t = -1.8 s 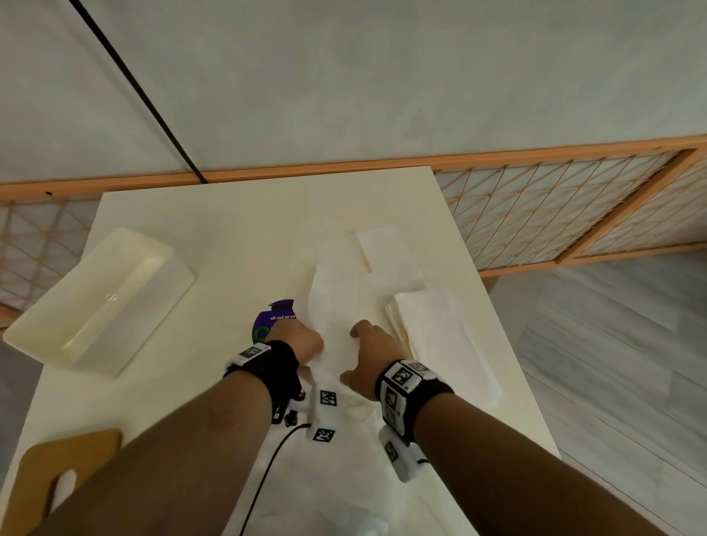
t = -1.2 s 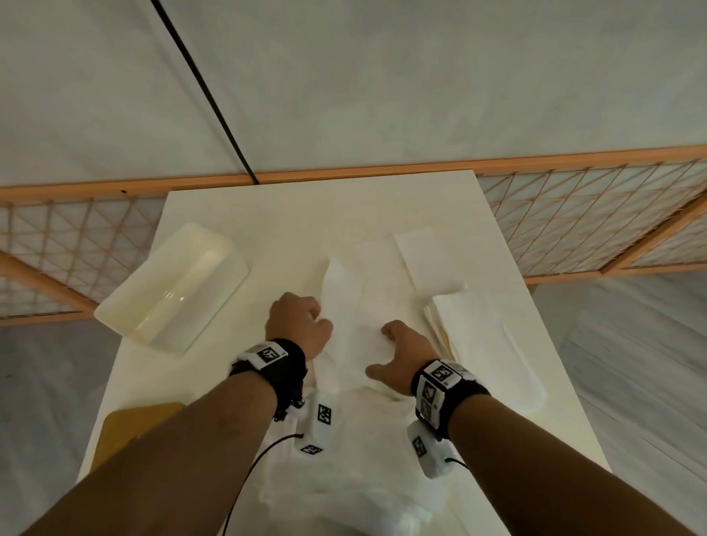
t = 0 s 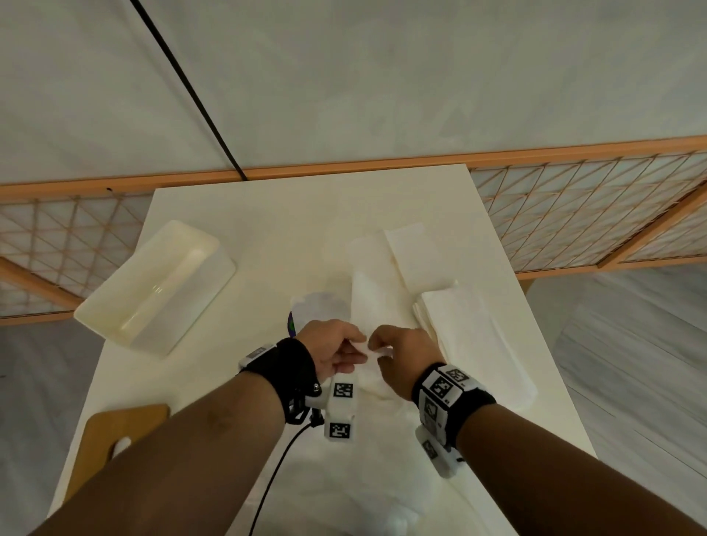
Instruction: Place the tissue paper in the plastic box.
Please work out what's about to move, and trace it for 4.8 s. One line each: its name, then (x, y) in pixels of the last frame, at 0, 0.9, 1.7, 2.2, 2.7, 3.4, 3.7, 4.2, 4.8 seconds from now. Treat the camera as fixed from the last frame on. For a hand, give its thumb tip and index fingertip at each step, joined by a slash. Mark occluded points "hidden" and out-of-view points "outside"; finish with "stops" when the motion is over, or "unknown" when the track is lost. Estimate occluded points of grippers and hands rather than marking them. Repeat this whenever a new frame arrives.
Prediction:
white tissue sheet: (370, 326) (330, 334) (323, 328) (344, 318) (345, 334) (360, 365) (329, 396) hidden hidden
left hand: (363, 343)/(362, 342) (336, 347)/(305, 340) (321, 332)/(287, 313) (328, 322)/(317, 308) (354, 317)/(351, 333) (348, 346)/(349, 342) (323, 371)/(315, 371) (330, 378)/(312, 360) (378, 344)/(359, 344)
right hand: (386, 356)/(369, 345) (400, 411)/(376, 379) (350, 374)/(351, 327) (366, 354)/(371, 326) (356, 368)/(358, 332) (349, 399)/(357, 342) (371, 419)/(351, 419) (407, 485)/(381, 486) (421, 391)/(406, 375)

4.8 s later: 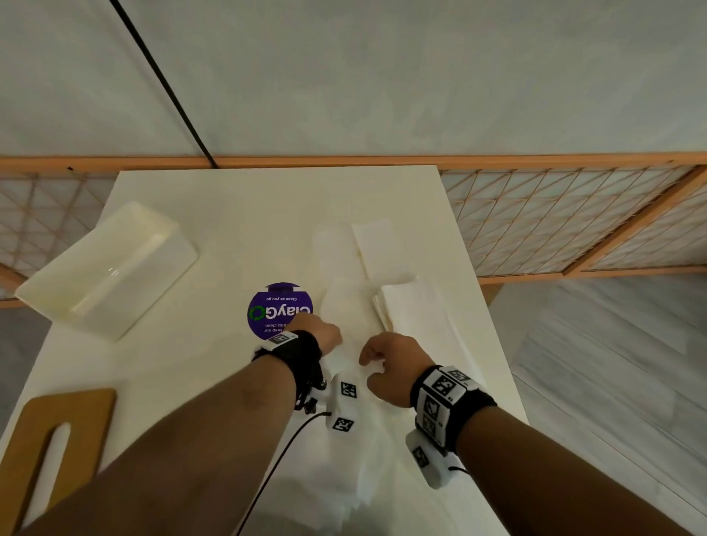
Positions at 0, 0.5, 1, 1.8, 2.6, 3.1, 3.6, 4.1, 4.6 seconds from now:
white tissue sheet: (348, 320) (304, 315) (258, 310) (277, 340) hidden hidden hidden hidden hidden
folded white tissue sheet: (381, 251) (381, 251) (381, 251) (381, 251) (381, 251) (381, 251) (310, 258) (314, 321) (327, 310)
left hand: (337, 334)/(319, 335) (304, 310)/(302, 298) (271, 292)/(262, 274) (247, 308)/(242, 307) (342, 311)/(338, 270) (290, 327)/(288, 296) (244, 312)/(242, 293) (277, 308)/(281, 297) (286, 311)/(282, 316)
right hand: (373, 379)/(359, 364) (310, 336)/(335, 294) (246, 331)/(262, 293) (297, 333)/(297, 340) (373, 383)/(351, 373) (309, 330)/(315, 312) (296, 302)/(311, 286) (298, 315)/(294, 280) (313, 288)/(347, 274)

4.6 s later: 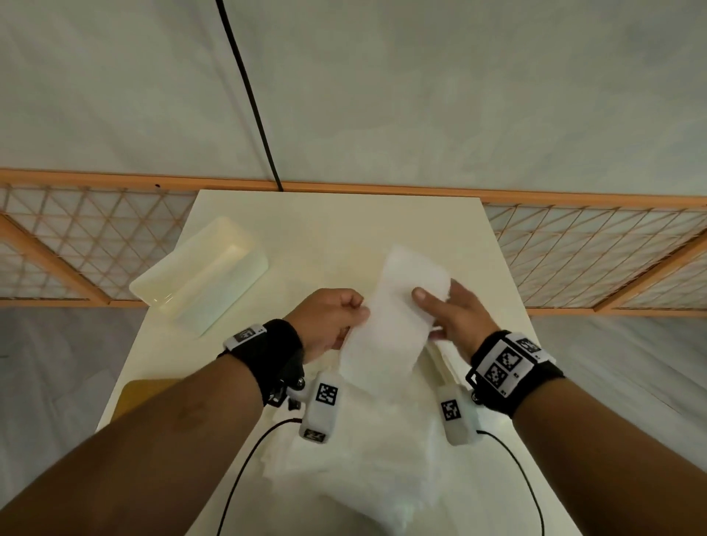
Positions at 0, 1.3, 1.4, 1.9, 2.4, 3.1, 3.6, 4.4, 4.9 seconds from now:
loose pile of white tissues: (359, 453) (344, 440) (344, 442) (358, 412) (347, 408) (345, 411) (345, 402) (345, 402) (353, 406)
left hand: (368, 316)/(365, 321) (304, 483)/(300, 393) (291, 510)/(314, 382) (321, 403)/(309, 413) (326, 397)/(311, 399) (337, 400)/(343, 394) (329, 392)/(325, 396) (331, 397)/(317, 387) (350, 394)/(323, 406)
right hand: (402, 295)/(419, 288) (352, 496)/(357, 397) (346, 487)/(356, 380) (365, 396)/(403, 380) (360, 403)/(387, 398) (342, 380)/(347, 396) (356, 400)/(363, 400) (355, 392)/(373, 382) (377, 373)/(378, 379)

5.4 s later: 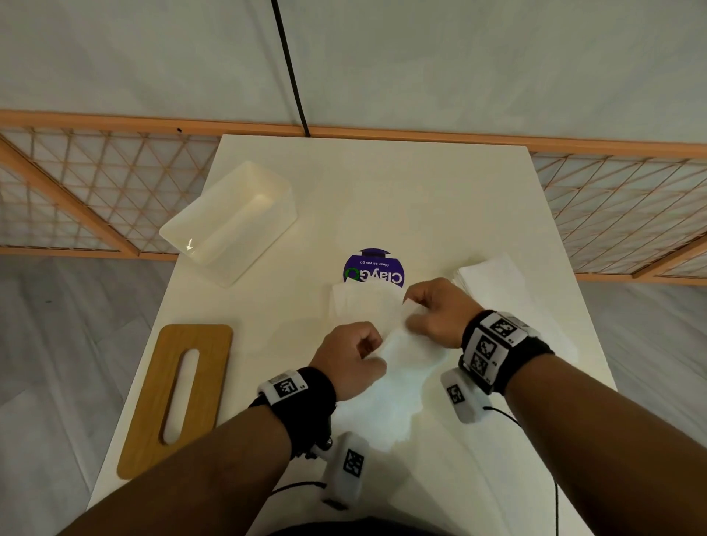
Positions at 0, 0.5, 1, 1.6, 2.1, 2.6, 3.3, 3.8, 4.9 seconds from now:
loose pile of white tissues: (381, 365) (377, 361) (379, 358) (380, 359) (381, 359) (381, 359) (380, 361) (377, 353) (382, 408)
left hand: (378, 366)/(375, 363) (340, 308)/(337, 303) (350, 303)/(347, 308) (388, 348)/(382, 340) (358, 320)/(356, 320) (375, 329)/(364, 325) (360, 319)/(351, 316) (365, 292)/(357, 312) (339, 310)/(344, 319)
right hand: (406, 321)/(403, 320) (402, 326)/(400, 308) (389, 317)/(386, 302) (398, 345)/(389, 324) (417, 328)/(404, 323) (400, 327)/(407, 301) (392, 327)/(388, 311) (385, 307)/(376, 266) (395, 318)/(385, 333)

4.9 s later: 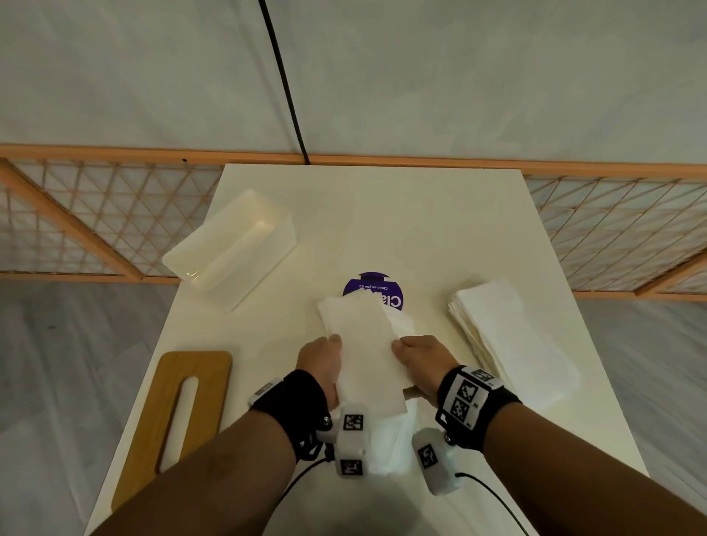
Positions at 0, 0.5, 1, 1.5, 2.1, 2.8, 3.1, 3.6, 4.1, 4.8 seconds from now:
bunch of white tissues: (365, 354) (357, 350) (361, 357) (369, 351) (353, 361) (381, 292) (382, 308) (381, 318) (388, 302) (500, 322)
left hand: (338, 335)/(343, 345) (344, 348)/(312, 351) (336, 347)/(335, 361) (342, 366)/(336, 360) (317, 326)/(347, 342) (391, 320)/(381, 303) (383, 329)/(380, 306) (372, 336)/(374, 314) (389, 328)/(389, 285) (498, 340)/(499, 326)
right hand: (394, 344)/(384, 358) (390, 344)/(383, 352) (390, 359)/(396, 363) (421, 346)/(419, 344) (370, 366)/(372, 372) (375, 312)/(381, 292) (384, 322)/(384, 302) (397, 335)/(385, 325) (387, 326)/(385, 291) (510, 308)/(521, 310)

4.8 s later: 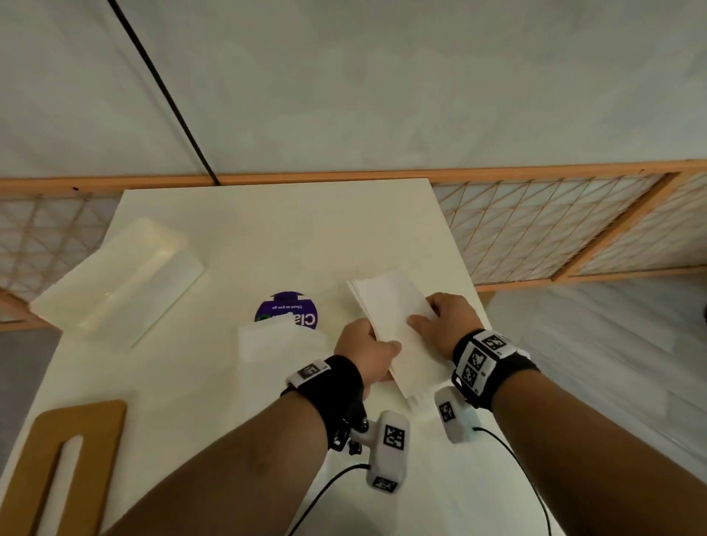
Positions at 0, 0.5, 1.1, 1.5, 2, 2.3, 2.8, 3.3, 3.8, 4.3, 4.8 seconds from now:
loose pile of white tissues: (271, 370) (271, 370) (276, 406) (269, 418) (255, 447) (255, 447) (255, 447) (255, 447) (270, 416) (280, 413) (279, 417)
thin bunch of white tissues: hidden hidden hidden (275, 372) (286, 357) (272, 314) (274, 338) (322, 303) hidden hidden hidden
left hand: (398, 348)/(399, 334) (422, 353)/(395, 356) (224, 369)/(229, 377) (258, 381)/(248, 385) (255, 360)/(242, 360) (276, 332)/(268, 335) (275, 346)/(265, 340) (209, 317)/(227, 336) (270, 391)/(262, 392) (280, 401)/(273, 392) (285, 396)/(270, 381)
right hand: (410, 315)/(419, 315) (419, 334)/(436, 330) (294, 375)/(313, 364) (299, 370)/(307, 375) (283, 350)/(295, 332) (275, 324)/(277, 317) (279, 344)/(279, 327) (319, 297)/(330, 290) (301, 400)/(320, 391) (294, 404)/(340, 395) (305, 363)/(298, 357)

